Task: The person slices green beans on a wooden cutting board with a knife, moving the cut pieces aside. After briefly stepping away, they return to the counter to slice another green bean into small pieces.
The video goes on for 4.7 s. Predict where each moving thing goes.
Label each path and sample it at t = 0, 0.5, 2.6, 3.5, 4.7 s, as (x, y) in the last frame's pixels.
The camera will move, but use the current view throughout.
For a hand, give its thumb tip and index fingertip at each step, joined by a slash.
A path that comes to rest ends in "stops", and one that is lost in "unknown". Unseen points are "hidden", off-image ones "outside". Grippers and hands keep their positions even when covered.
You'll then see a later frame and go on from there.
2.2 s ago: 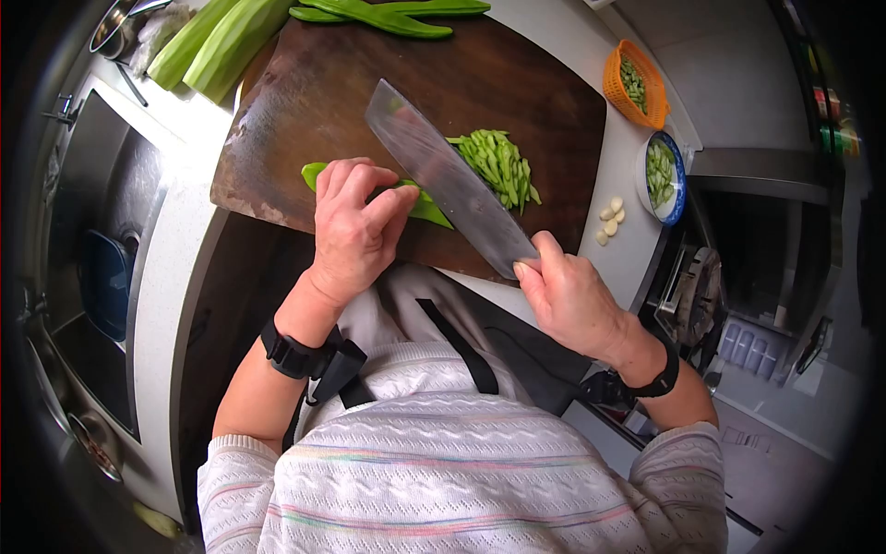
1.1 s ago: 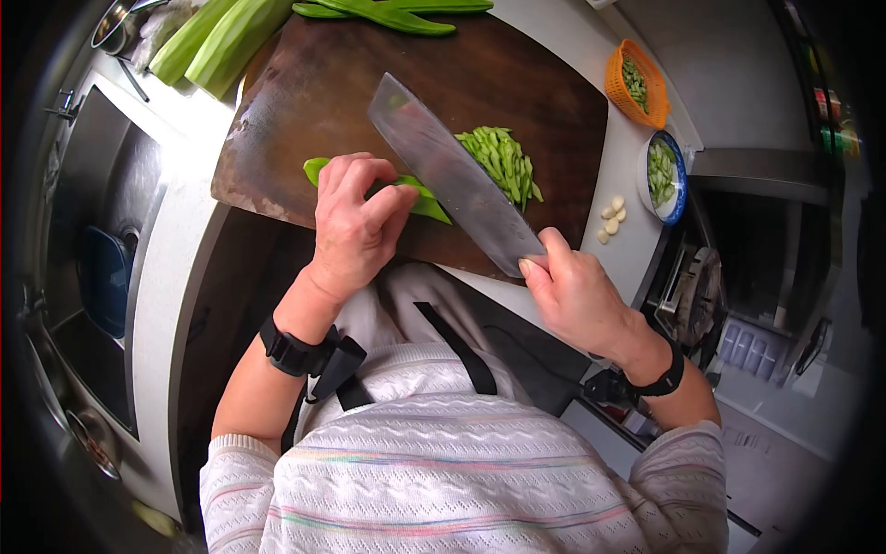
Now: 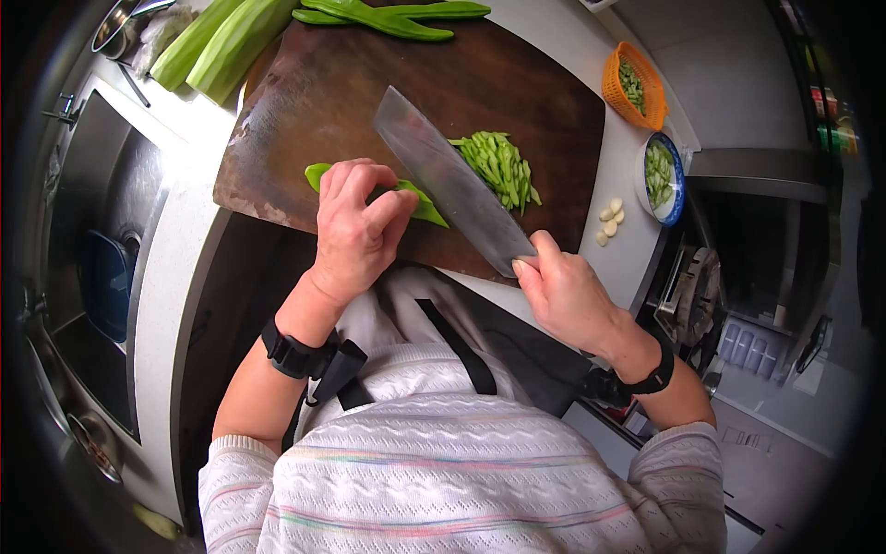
steel kitchen knife: (454, 181) (449, 180) (429, 175) (442, 180) (423, 173)
right hand: (517, 267)/(532, 262) (519, 268)/(534, 263) (496, 257)/(513, 249) (507, 264)/(523, 259) (489, 258)/(506, 247)

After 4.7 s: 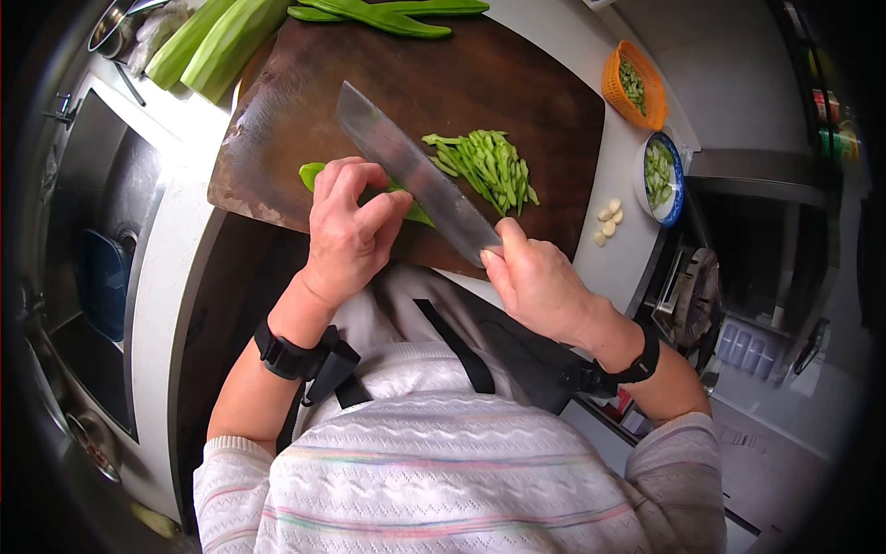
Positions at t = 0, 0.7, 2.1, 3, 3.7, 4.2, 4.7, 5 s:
steel kitchen knife: (418, 173) (426, 180) (433, 186) (433, 187) (409, 178) (411, 179) (425, 187) (425, 188)
left hand: (395, 205)/(402, 197) (391, 204)/(400, 195) (386, 203)/(397, 195) (383, 202)/(394, 194) (383, 203)/(392, 196) (372, 202)/(383, 191) stops
right hand: (485, 259)/(502, 249) (493, 260)/(511, 257) (496, 264)/(514, 260) (496, 266)/(514, 260) (478, 262)/(496, 258) (478, 256)/(494, 253) (496, 274)/(514, 269) (499, 280)/(516, 274)

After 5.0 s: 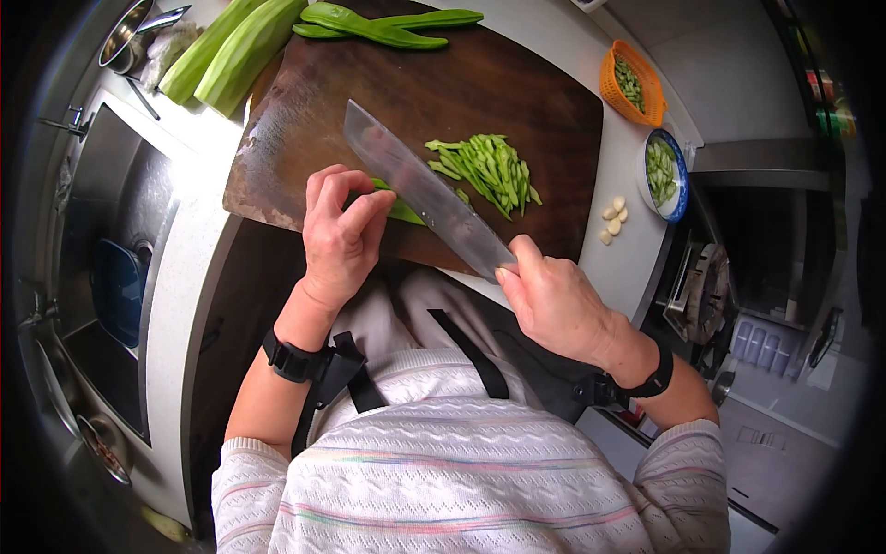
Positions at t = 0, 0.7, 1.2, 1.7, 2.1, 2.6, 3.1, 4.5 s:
steel kitchen knife: (428, 190) (424, 188) (409, 183) (443, 197) (422, 196) (398, 182) (417, 188) (483, 202)
pile of sliced green beans: (489, 172) (489, 172) (489, 172) (489, 172) (489, 172) (489, 172) (489, 172) (508, 168)
left hand: (378, 205)/(388, 194) (379, 204)/(388, 195) (379, 204)/(387, 195) (380, 203)/(387, 197) (379, 201)/(383, 195) (380, 203)/(387, 197) (378, 203)/(385, 198) (357, 210)/(387, 183)
right hand: (501, 274)/(518, 268) (492, 266)/(509, 262) (481, 266)/(496, 259) (502, 274)/(516, 268) (496, 276)/(511, 271) (470, 258)/(485, 252) (490, 270)/(508, 264) (538, 273)/(554, 268)

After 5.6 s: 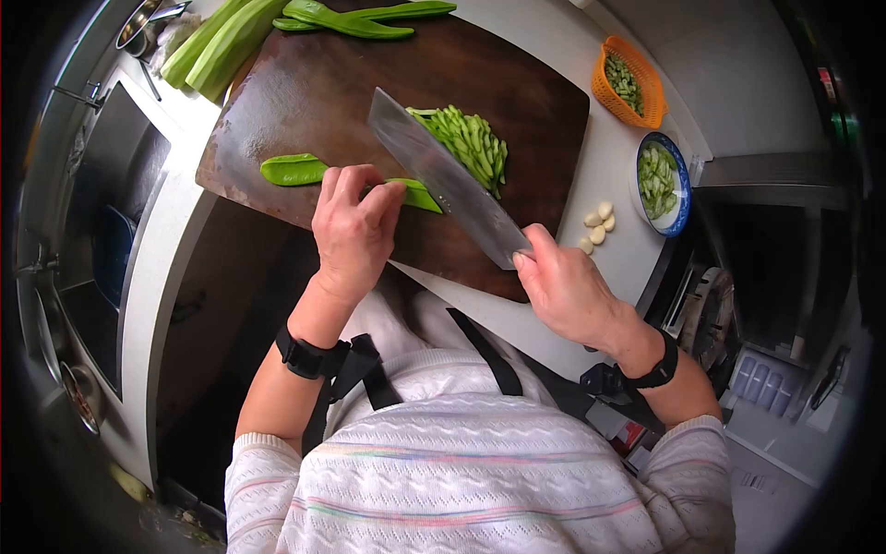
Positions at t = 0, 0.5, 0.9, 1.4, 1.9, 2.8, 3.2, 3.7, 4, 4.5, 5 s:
steel kitchen knife: (448, 180) (446, 178) (444, 175) (432, 175) (441, 178) (426, 171) (443, 181) (439, 178) (422, 169) (423, 173) (434, 180)
right hand: (518, 260)/(531, 253) (513, 260)/(528, 255) (512, 262)/(528, 256) (499, 256)/(515, 252) (512, 263)/(527, 257) (494, 253)/(512, 249) (514, 264)/(530, 260) (510, 258)/(528, 254) (490, 248)/(506, 244) (493, 253)/(512, 248) (506, 257)/(524, 255)

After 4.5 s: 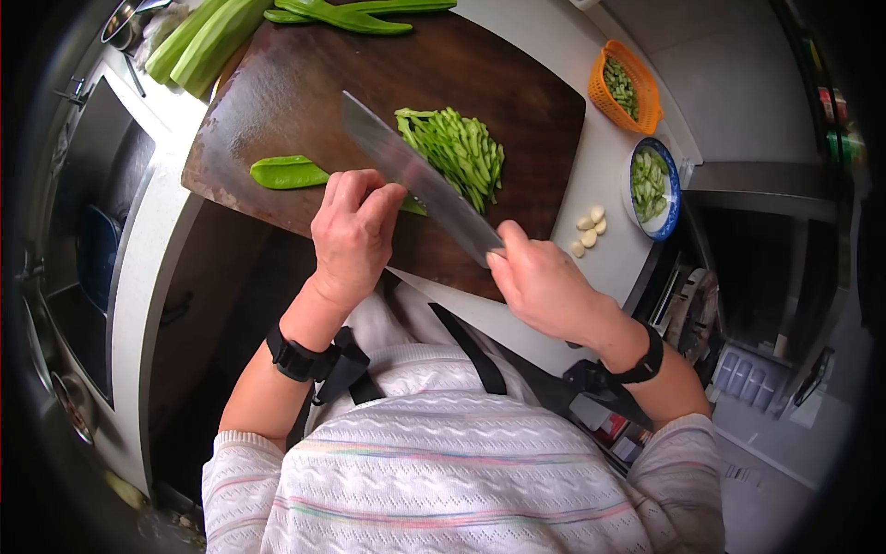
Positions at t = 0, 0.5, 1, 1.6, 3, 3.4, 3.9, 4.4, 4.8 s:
steel kitchen knife: (422, 180) (434, 188) (435, 192) (429, 192) (421, 184) (403, 175) (420, 181) stops
left hand: (390, 199)/(397, 190) (389, 197)/(396, 188) (388, 196)/(395, 188) (387, 196)/(394, 189) (383, 196)/(392, 188) (380, 197)/(387, 189) (365, 193)/(368, 185) stops
right hand: (493, 263)/(511, 258) (506, 267)/(523, 264) (511, 271)/(529, 266) (505, 268)/(522, 263) (492, 257)/(510, 251) (477, 247)/(496, 243) (492, 253)/(510, 249) stops

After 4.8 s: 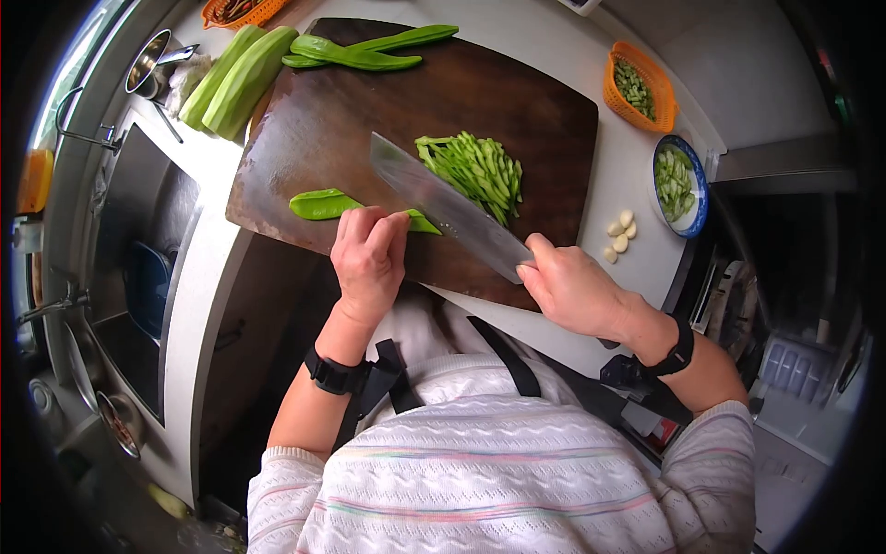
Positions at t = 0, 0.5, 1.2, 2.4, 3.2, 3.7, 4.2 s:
steel kitchen knife: (450, 208) (431, 202) (441, 210) (441, 214) (427, 210) (437, 215) (456, 215)

